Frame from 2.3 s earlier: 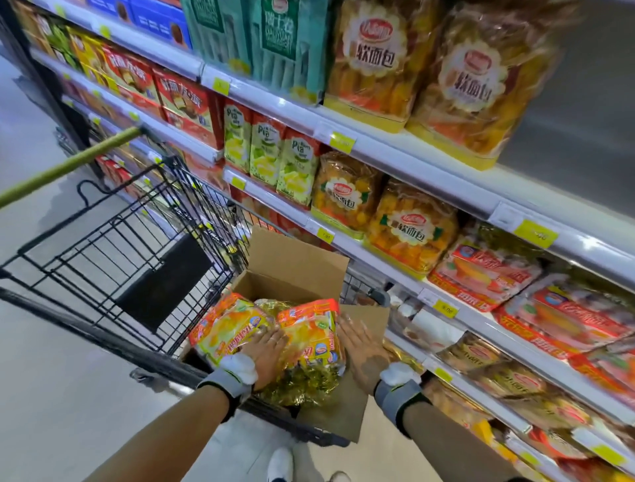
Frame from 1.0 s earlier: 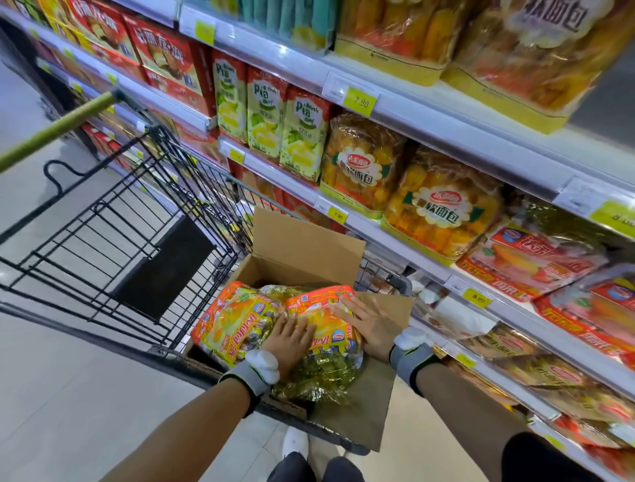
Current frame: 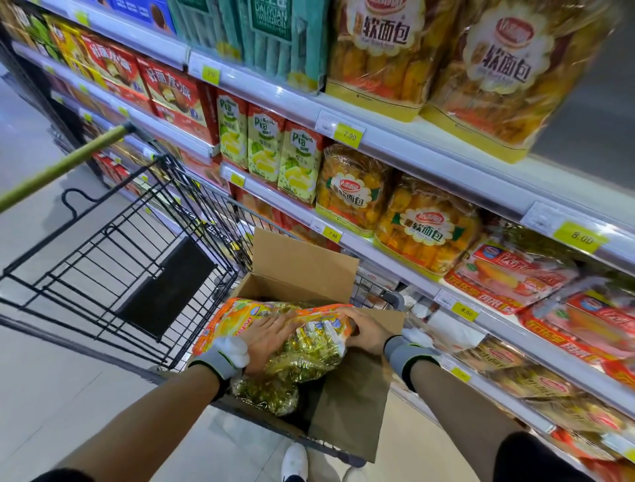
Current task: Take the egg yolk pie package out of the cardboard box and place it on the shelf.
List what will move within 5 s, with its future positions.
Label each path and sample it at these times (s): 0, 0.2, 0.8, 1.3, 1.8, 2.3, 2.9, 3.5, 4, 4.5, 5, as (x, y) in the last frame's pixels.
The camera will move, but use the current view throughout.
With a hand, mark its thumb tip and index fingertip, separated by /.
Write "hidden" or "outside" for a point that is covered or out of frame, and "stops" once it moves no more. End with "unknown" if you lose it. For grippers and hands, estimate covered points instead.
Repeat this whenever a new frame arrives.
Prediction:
orange egg yolk pie bag: (310, 343) (312, 342) (333, 324) (355, 317) (385, 300) (481, 258) (627, 205) outside outside outside outside
left hand: (275, 357)/(302, 315) (282, 358)/(301, 313) (302, 319)/(299, 285) (339, 290)/(337, 260) (367, 261)/(369, 233) (490, 180)/(480, 151) outside outside outside outside outside
right hand: (335, 342)/(336, 310) (333, 346)/(338, 314) (354, 324)/(366, 311) (395, 305)/(401, 302) (440, 288)/(439, 290) (602, 255)/(552, 237) outside outside outside outside outside

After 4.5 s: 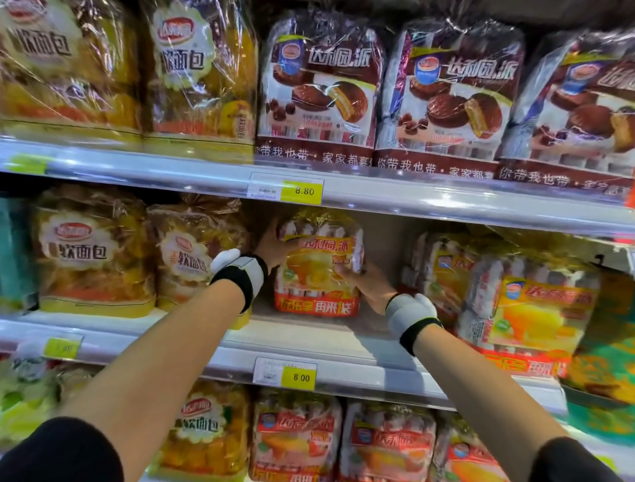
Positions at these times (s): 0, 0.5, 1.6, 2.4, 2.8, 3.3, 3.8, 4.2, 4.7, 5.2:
left hand: (305, 242)/(281, 217) (304, 236)/(280, 214) (292, 285)/(284, 277) (240, 368)/(232, 323) (194, 418)/(187, 366) outside/(35, 469) outside outside outside outside
right hand: (329, 268)/(338, 260) (324, 261)/(340, 252) (350, 280)/(360, 252) (313, 374)/(329, 335) (273, 455)/(282, 400) outside/(188, 481) outside outside outside outside

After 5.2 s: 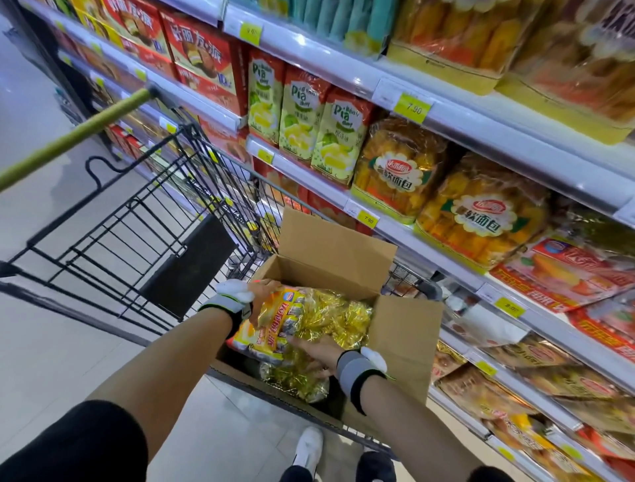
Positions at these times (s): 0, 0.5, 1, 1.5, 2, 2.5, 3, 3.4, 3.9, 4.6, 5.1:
orange egg yolk pie bag: (275, 324) (273, 327) (271, 329) (288, 314) (329, 299) (377, 320) (424, 302) (453, 287) (466, 298) outside outside
left hand: (261, 321)/(279, 276) (264, 330)/(281, 281) (271, 336)/(269, 290) (275, 319)/(281, 279) (316, 309)/(326, 263) (348, 309)/(366, 281) (399, 288)/(399, 262) (441, 282)/(434, 256) (459, 299)/(455, 242) outside/(598, 222) outside
right hand: (286, 334)/(314, 341) (288, 342)/(312, 343) (299, 346)/(323, 337) (313, 324)/(333, 311) (385, 270)/(374, 256) (417, 276)/(391, 253) (456, 225)/(453, 222) (479, 215)/(483, 209) (512, 247)/(522, 252) outside outside

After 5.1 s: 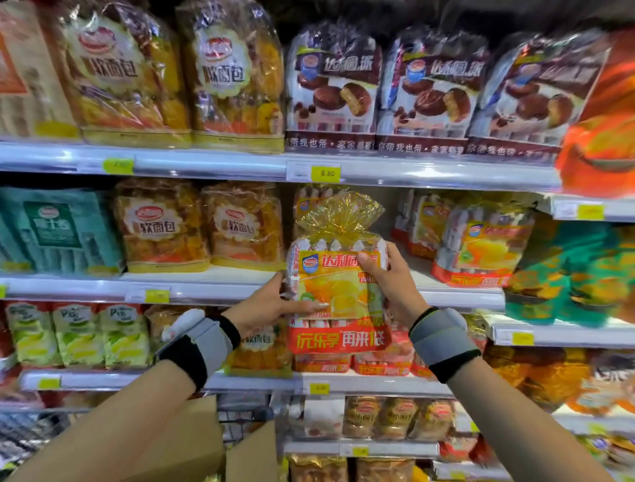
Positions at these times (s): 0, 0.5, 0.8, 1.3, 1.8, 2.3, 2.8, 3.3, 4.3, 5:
orange egg yolk pie bag: (316, 204) (316, 204) (316, 204) (316, 204) (316, 204) (325, 219) (324, 220) (312, 220) (320, 220) (318, 218)
orange egg yolk pie bag: (337, 291) (376, 254) (381, 239) (382, 234) (383, 233) (385, 231) (385, 230) (380, 226) stops
left hand: (319, 305)/(308, 273) (365, 254)/(353, 239) (379, 241)/(360, 229) (380, 240)/(357, 223) (377, 241)/(362, 218) (347, 205)/(343, 186) (338, 204)/(339, 194) (319, 192)/(323, 188) (343, 195)/(336, 193) (342, 209)/(341, 193)
right hand: (360, 257)/(366, 246) (400, 219)/(403, 217) (407, 206)/(414, 206) (404, 202)/(419, 198) (406, 203)/(422, 193) (408, 203)/(425, 194) (408, 203)/(424, 193) (404, 201)/(417, 190) (401, 200)/(406, 188) (406, 214)/(418, 193)

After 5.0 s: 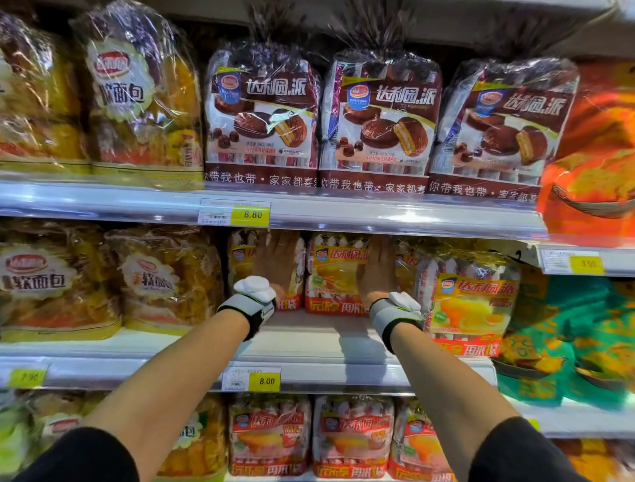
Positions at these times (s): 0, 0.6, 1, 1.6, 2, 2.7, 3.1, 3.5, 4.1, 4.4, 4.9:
left hand: (291, 260)/(291, 241) (284, 314)/(275, 290) (248, 370)/(240, 331) outside/(122, 448) outside outside outside outside outside outside outside
right hand: (367, 266)/(381, 241) (346, 322)/(357, 303) (321, 380)/(336, 348) (240, 472)/(260, 424) outside/(194, 478) outside outside outside outside outside outside

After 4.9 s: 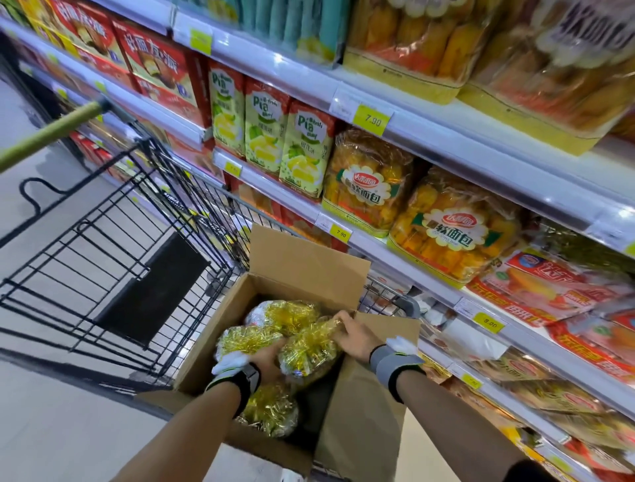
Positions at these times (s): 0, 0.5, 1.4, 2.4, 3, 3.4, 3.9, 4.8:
orange egg yolk pie bag: (311, 351) (312, 344) (333, 320) (566, 261) outside outside outside outside
left hand: (299, 380)/(288, 336) (286, 361)/(280, 325) (299, 327)/(309, 275) (525, 242)/(515, 161) outside outside outside outside
right hand: (331, 333)/(333, 323) (327, 346)/(337, 309) (358, 294)/(390, 263) outside outside outside outside outside

